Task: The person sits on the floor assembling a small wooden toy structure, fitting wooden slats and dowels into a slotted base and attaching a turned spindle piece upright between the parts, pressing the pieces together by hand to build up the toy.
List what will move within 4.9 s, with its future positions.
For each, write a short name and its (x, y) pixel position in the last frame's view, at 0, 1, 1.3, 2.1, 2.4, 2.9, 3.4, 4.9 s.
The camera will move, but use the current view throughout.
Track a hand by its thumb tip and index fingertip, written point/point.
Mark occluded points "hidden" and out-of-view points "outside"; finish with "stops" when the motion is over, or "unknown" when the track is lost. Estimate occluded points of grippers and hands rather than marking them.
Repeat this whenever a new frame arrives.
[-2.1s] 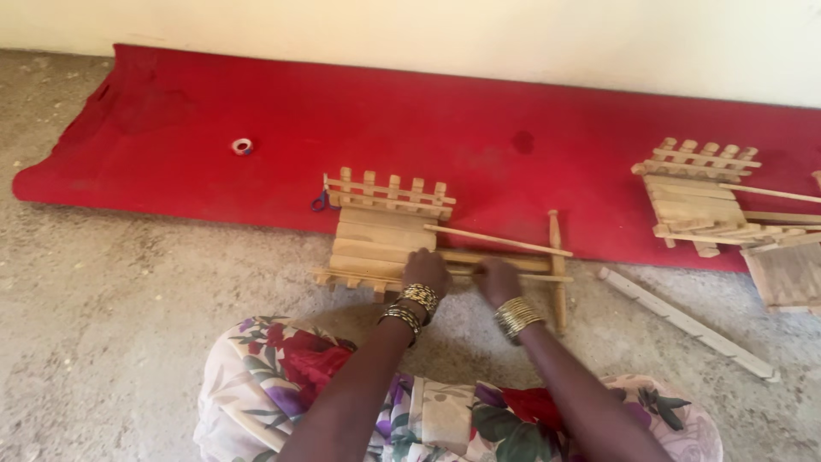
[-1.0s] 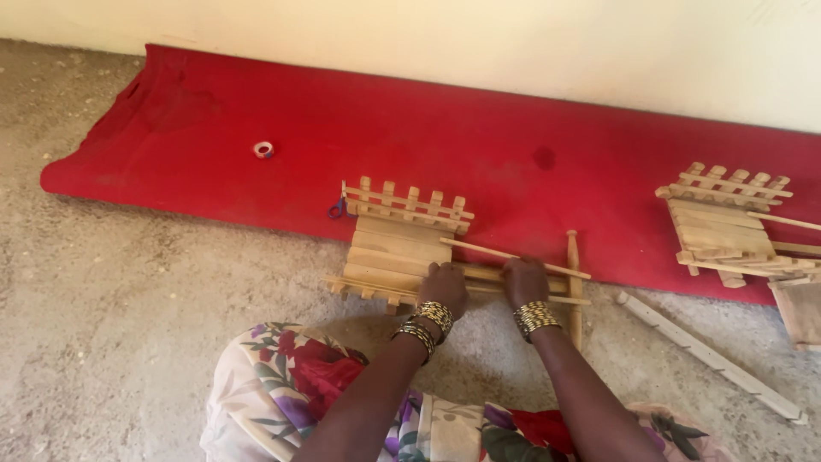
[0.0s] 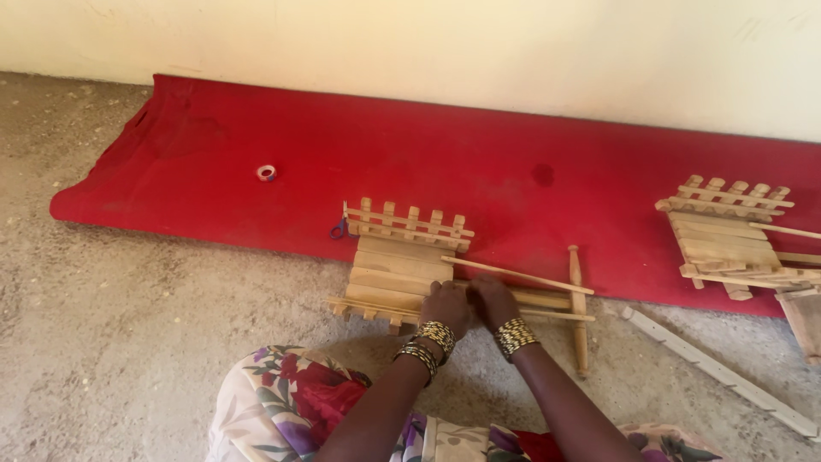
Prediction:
right hand: (471, 292)/(471, 292) (533, 282)/(535, 290) (561, 295)/(567, 280) (565, 289)/(566, 304) (508, 299)/(508, 304) (545, 297)/(544, 299) (467, 299)/(467, 298) (485, 279)/(485, 286)

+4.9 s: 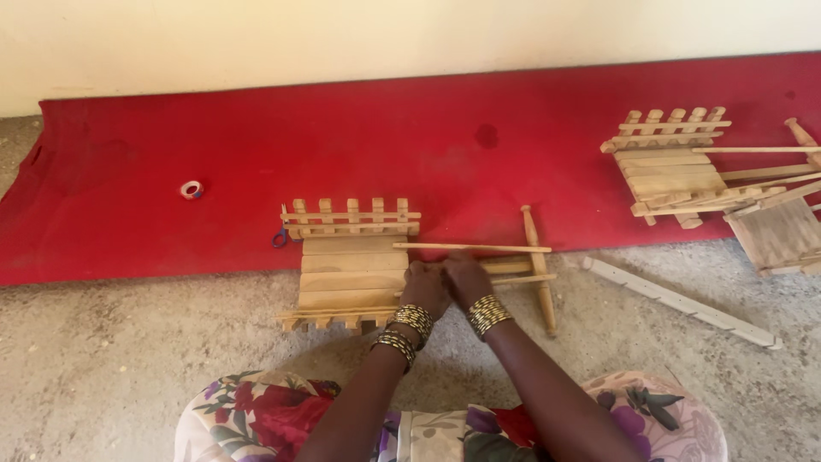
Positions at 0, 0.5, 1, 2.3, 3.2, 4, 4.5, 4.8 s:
left hand: (449, 290)/(437, 279) (432, 283)/(419, 242) (413, 274)/(394, 239) (418, 273)/(398, 235) stops
right hand: (448, 265)/(449, 272) (514, 235)/(512, 236) (410, 258)/(410, 249) (448, 233)/(446, 241) (528, 236)/(524, 241) (520, 205)/(515, 206) (492, 235)/(493, 234) (430, 237)/(426, 239)

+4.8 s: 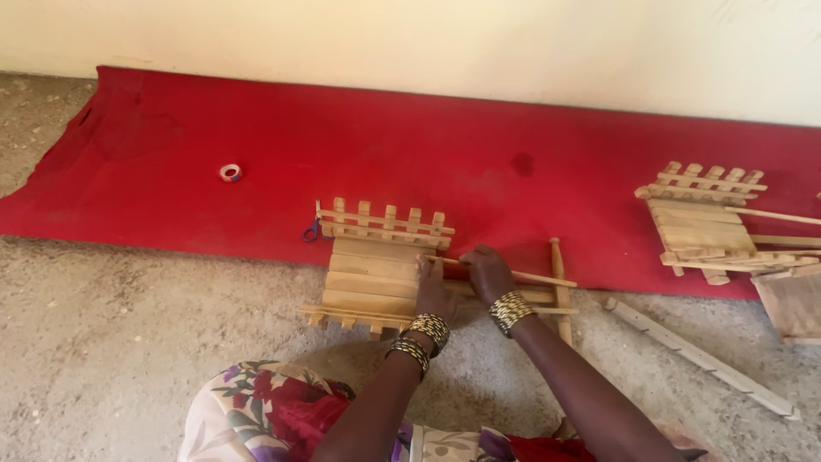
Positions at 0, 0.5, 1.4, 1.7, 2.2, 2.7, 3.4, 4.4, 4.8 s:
small brown sandpaper piece: hidden hidden hidden hidden hidden hidden (421, 277) (369, 283) (401, 285)
left hand: (450, 290)/(436, 255) (449, 288)/(438, 252) (448, 307)/(445, 302) (449, 302)/(443, 277) (448, 308)/(436, 261) (436, 291)/(436, 274) (358, 291)/(347, 272) (334, 290)/(336, 272) (341, 287)/(342, 273)
right hand: (465, 258)/(462, 259) (570, 272)/(577, 280) (558, 287)/(565, 293) (516, 271)/(511, 278) (448, 283)/(448, 282) (536, 284)/(534, 284) (422, 271)/(413, 273) (366, 285)/(365, 293) (407, 286)/(398, 287)

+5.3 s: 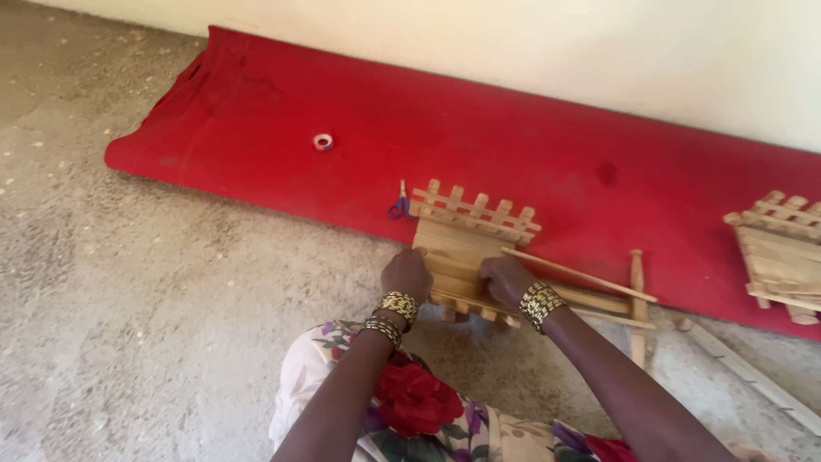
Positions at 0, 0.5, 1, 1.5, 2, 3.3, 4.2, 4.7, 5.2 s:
small brown sandpaper piece: (485, 280) (507, 300) (491, 292) (423, 272) (506, 298) (551, 300) hidden hidden hidden
left hand: (423, 268)/(425, 254) (494, 303)/(498, 297) (466, 313)/(465, 264) (420, 298)/(420, 264) (507, 320)/(501, 303) (514, 335)/(504, 297) (512, 332)/(498, 298) (517, 336)/(504, 295) (538, 342)/(536, 307)
right hand: (493, 281)/(484, 279) (511, 306)/(507, 302) (490, 301)/(485, 296) (423, 278)/(417, 271) (503, 305)/(505, 299) (557, 292)/(565, 300) (547, 282)/(559, 296) (591, 293)/(596, 302) (571, 298)/(570, 305)

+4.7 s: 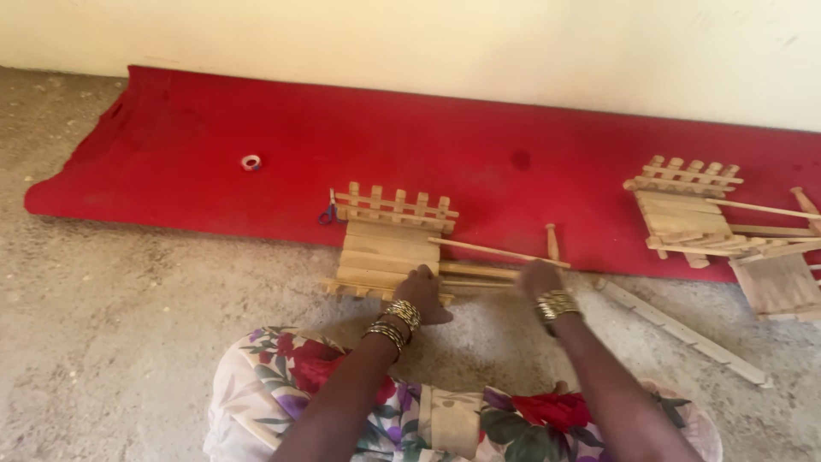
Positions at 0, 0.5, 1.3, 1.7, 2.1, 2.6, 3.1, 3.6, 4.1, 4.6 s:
left hand: (450, 319)/(436, 283) (473, 322)/(469, 291) (473, 319)/(453, 264) (470, 322)/(453, 273) (468, 321)/(449, 269) (464, 319)/(455, 273) (463, 317)/(450, 270) (474, 303)/(453, 248) (471, 297)/(442, 241) (469, 292)/(445, 250)
right hand: (514, 269)/(521, 277) (497, 276)/(498, 283) (496, 258)/(502, 270) (467, 260)/(471, 270) (525, 262)/(529, 273) (473, 276)/(469, 277) (549, 278)/(549, 281) (476, 250)/(480, 262) (496, 248)/(494, 250) (539, 252)/(541, 258)

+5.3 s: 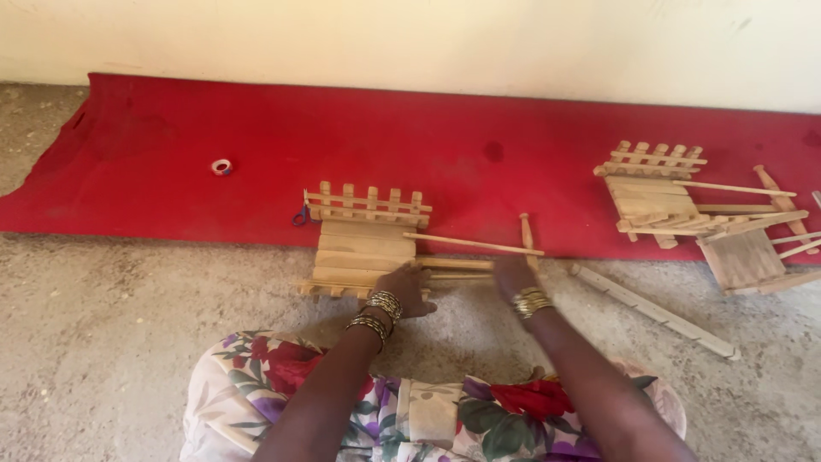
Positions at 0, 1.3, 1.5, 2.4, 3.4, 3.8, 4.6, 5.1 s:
left hand: (434, 309)/(427, 270) (363, 258)/(364, 257) (383, 258)/(382, 258) (359, 221)/(370, 208) (328, 245)/(327, 245) (346, 248)/(343, 250) (355, 221)/(365, 216) (398, 234)/(401, 228)
right hand: (494, 258)/(495, 261) (398, 303)/(402, 292) (400, 296)/(401, 286) (424, 271)/(423, 275) (432, 280)/(436, 282) (430, 282)/(435, 284) (429, 282)/(433, 285) (432, 271)/(434, 255)

